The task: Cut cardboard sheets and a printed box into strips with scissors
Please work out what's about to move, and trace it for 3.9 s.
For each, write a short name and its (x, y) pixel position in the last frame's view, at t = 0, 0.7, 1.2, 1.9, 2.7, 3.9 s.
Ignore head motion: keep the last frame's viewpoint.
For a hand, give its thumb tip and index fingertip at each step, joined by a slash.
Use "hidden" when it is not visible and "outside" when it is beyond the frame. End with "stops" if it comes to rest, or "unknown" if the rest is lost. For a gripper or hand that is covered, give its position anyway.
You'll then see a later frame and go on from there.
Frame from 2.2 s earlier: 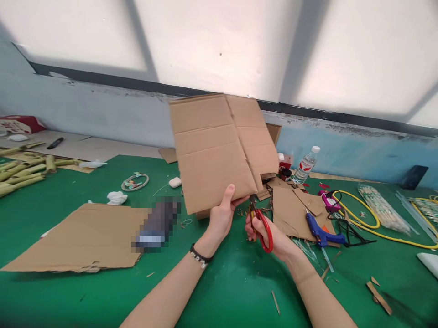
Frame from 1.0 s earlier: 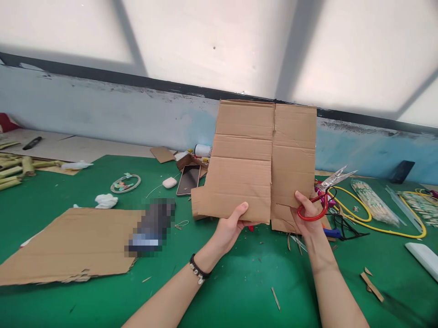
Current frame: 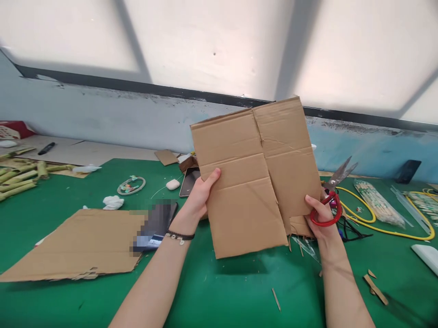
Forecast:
creased cardboard panel with blue printed back: (238, 184) (235, 191) (224, 188) (239, 201) (226, 189) (225, 191)
narrow notched cardboard piece: (289, 164) (280, 169) (268, 166) (265, 162) (258, 165) (264, 164)
red-handled scissors: (331, 193) (324, 192) (294, 196) (284, 202) (279, 205) (271, 212)
left hand: (222, 168)/(224, 167) (217, 174)/(219, 174) (210, 173)/(209, 171) (219, 179)/(224, 180) (206, 174)/(210, 172) (208, 175)/(212, 175)
right hand: (304, 195)/(307, 183) (305, 193)/(305, 185) (291, 203)/(275, 197) (282, 206)/(261, 199) (272, 203)/(275, 214) (276, 205)/(270, 228)

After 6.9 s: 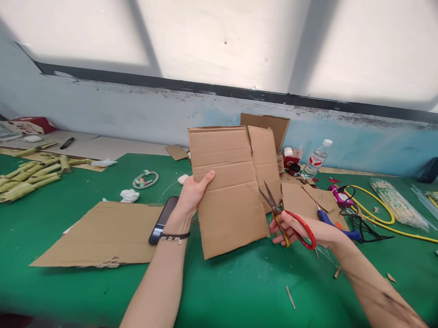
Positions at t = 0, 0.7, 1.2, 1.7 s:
creased cardboard panel with blue printed back: (228, 190) (233, 195) (231, 194) (238, 193)
narrow notched cardboard piece: (266, 166) (278, 168) (270, 168) (273, 166)
red-handled scissors: hidden (289, 207) (280, 205) hidden

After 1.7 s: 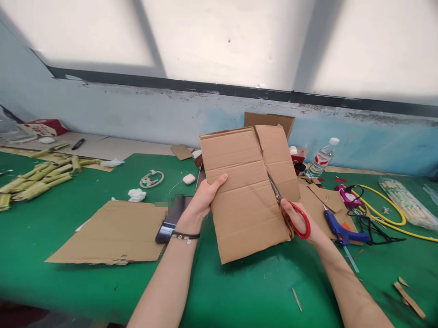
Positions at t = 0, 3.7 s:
narrow notched cardboard piece: (279, 166) (290, 162)

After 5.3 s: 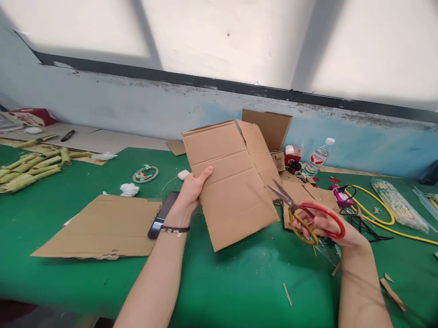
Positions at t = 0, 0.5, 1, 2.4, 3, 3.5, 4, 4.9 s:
creased cardboard panel with blue printed back: (229, 182) (234, 211) (238, 204) (254, 214) (248, 197) (252, 198) (254, 196) (236, 176)
narrow notched cardboard piece: (261, 157) (285, 209) (292, 197) (309, 194) (307, 192) (310, 191) (312, 191) (343, 180)
red-handled scissors: (301, 212) (312, 189) (322, 193) (332, 197) (334, 197) (334, 196) (335, 195) (360, 207)
left hand: (216, 166)/(214, 164) (227, 178)/(226, 182) (225, 176)/(227, 175) (240, 177)/(246, 178) (235, 171)/(236, 170) (236, 171)/(237, 170) (236, 170)/(237, 171) (218, 165)/(218, 166)
right hand: (314, 218)/(300, 208) (306, 190)/(311, 180) (306, 189)/(306, 182) (318, 190)/(316, 187) (317, 188)/(317, 182) (317, 187)/(318, 183) (318, 186)/(320, 178) (342, 189)/(349, 185)

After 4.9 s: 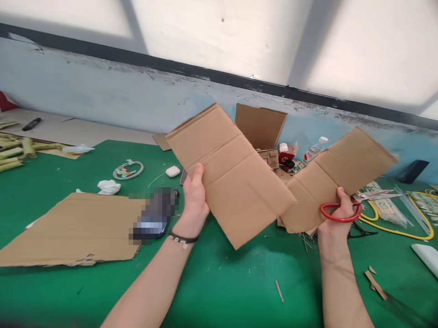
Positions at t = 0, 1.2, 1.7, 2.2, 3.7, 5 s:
creased cardboard panel with blue printed back: (229, 175) hidden hidden (249, 193) (267, 182) (264, 176)
narrow notched cardboard piece: (335, 180) (248, 241) stops
red-handled scissors: (350, 206) (288, 192) (289, 196) hidden (275, 217) (275, 217)
right hand: (334, 189)/(341, 185) (282, 190)/(287, 182) (281, 192)/(296, 190) (279, 197)/(282, 198) (305, 195)/(304, 188) (292, 194)/(295, 189)

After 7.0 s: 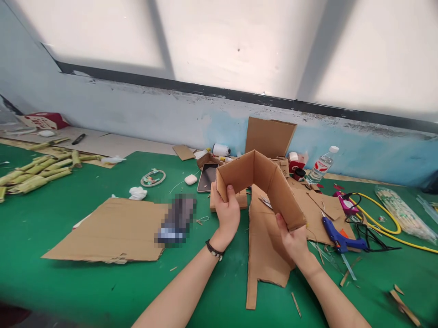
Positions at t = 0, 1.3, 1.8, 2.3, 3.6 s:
creased cardboard panel with blue printed back: (264, 173) (322, 186) (306, 188) (277, 176) (266, 226)
left hand: (230, 183)/(222, 177) (290, 239)/(287, 201) (260, 190)/(257, 185) (244, 179)/(242, 175) (258, 210)/(261, 204)

